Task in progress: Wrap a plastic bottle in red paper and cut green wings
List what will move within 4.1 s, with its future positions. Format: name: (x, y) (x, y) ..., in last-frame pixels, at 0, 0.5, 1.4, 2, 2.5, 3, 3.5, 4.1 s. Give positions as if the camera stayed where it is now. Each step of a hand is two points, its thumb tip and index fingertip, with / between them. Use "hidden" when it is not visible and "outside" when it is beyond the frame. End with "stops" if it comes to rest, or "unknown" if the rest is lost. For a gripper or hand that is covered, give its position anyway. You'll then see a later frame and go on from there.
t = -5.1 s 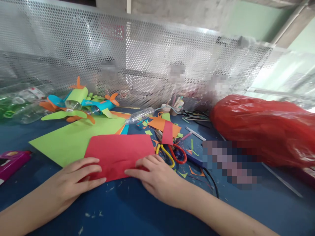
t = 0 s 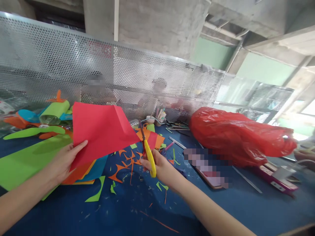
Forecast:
large red paper sheet: (101, 131) (86, 120) (95, 123) stops
scissors with yellow and red handles: (148, 154) (142, 160) (140, 166) stops
left hand: (90, 144)/(93, 140) (80, 134)/(81, 127) (89, 134)/(89, 130) stops
right hand: (138, 159)/(146, 159) (145, 158)/(139, 171) (140, 167)/(137, 177) (140, 167)/(143, 179) (140, 166)/(145, 181) (140, 164)/(145, 180) (140, 165)/(146, 179) (139, 164)/(147, 178)

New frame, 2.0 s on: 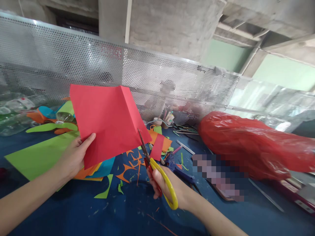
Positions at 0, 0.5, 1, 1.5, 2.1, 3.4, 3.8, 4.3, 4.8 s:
large red paper sheet: (107, 122) (107, 123) (107, 122) (107, 122) (107, 123) (119, 130) stops
left hand: (100, 134)/(100, 130) (100, 134)/(100, 131) (100, 134)/(100, 130) (99, 135)/(99, 130) (100, 134)/(100, 130) (106, 139)/(107, 133) (107, 138)/(107, 133) stops

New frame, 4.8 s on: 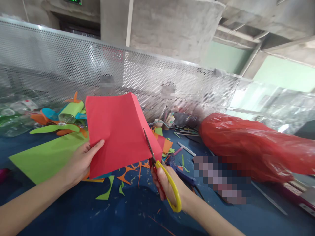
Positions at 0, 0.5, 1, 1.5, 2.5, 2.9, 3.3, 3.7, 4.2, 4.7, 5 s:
large red paper sheet: (119, 133) (119, 132) (118, 133) (117, 133) (124, 141) stops
left hand: (109, 139)/(109, 137) (109, 139)/(109, 137) (109, 139)/(110, 137) (109, 140)/(110, 137) (114, 148)/(116, 144) stops
right hand: (153, 166)/(155, 179) (154, 166)/(155, 179) (152, 164)/(155, 178) (155, 160)/(155, 180) (158, 160)/(153, 181) (158, 160)/(156, 179) (157, 159)/(156, 177) (158, 159)/(157, 178) (157, 159)/(158, 176) stops

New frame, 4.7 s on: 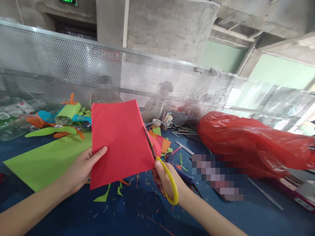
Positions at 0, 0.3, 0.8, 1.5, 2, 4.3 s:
large red paper sheet: (120, 142) (120, 143) (125, 149) (126, 150) (126, 149) (128, 152)
left hand: (110, 148)/(111, 145) (111, 148)/(112, 144) (114, 152)/(117, 148) (114, 152)/(116, 147) (114, 152)/(116, 148) (115, 155)/(117, 150)
right hand: (152, 158)/(156, 176) (152, 160)/(152, 180) (155, 157)/(144, 167) (155, 155)/(151, 178) (157, 156)/(156, 183) (156, 154)/(145, 167)

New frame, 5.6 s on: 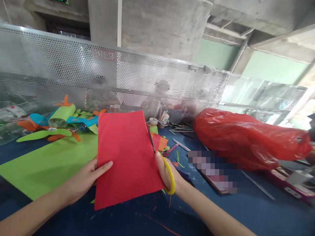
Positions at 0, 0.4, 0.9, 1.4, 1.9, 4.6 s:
large red paper sheet: (127, 157) (126, 156) (126, 157) (125, 157) (121, 164) (123, 173)
left hand: (114, 159)/(118, 157) (114, 159)/(118, 158) (114, 160)/(119, 158) (114, 161)/(118, 157) (113, 158)/(115, 154) (96, 119)/(109, 128)

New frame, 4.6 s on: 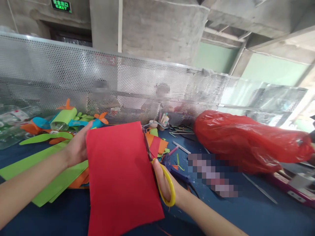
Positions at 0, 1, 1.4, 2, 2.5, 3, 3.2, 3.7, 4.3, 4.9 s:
large red paper sheet: (122, 176) (123, 180) (117, 182) (114, 184) (115, 185) (115, 183) (114, 184) (113, 186) (114, 189) (113, 191)
scissors with yellow and red handles: (155, 165) (151, 169) (151, 170) (151, 171) (150, 171) (150, 169) (149, 171) (150, 171) (151, 174) (150, 174)
left hand: (96, 123)/(109, 131) (138, 135)/(143, 133) (137, 135)/(142, 133) (136, 137)/(140, 136) (135, 137)/(141, 134) (134, 137)/(142, 130) (133, 139)/(141, 133) (132, 141)/(142, 132) (131, 149)/(143, 136) (134, 155)/(147, 140)
right hand: (151, 157)/(137, 170) (144, 167)/(145, 179) (146, 167)/(144, 180) (145, 169)/(144, 182) (144, 168)/(146, 183) (144, 167)/(147, 182) (144, 169)/(147, 184) (146, 169)/(144, 185) (148, 168)/(130, 179) (145, 171)/(146, 189)

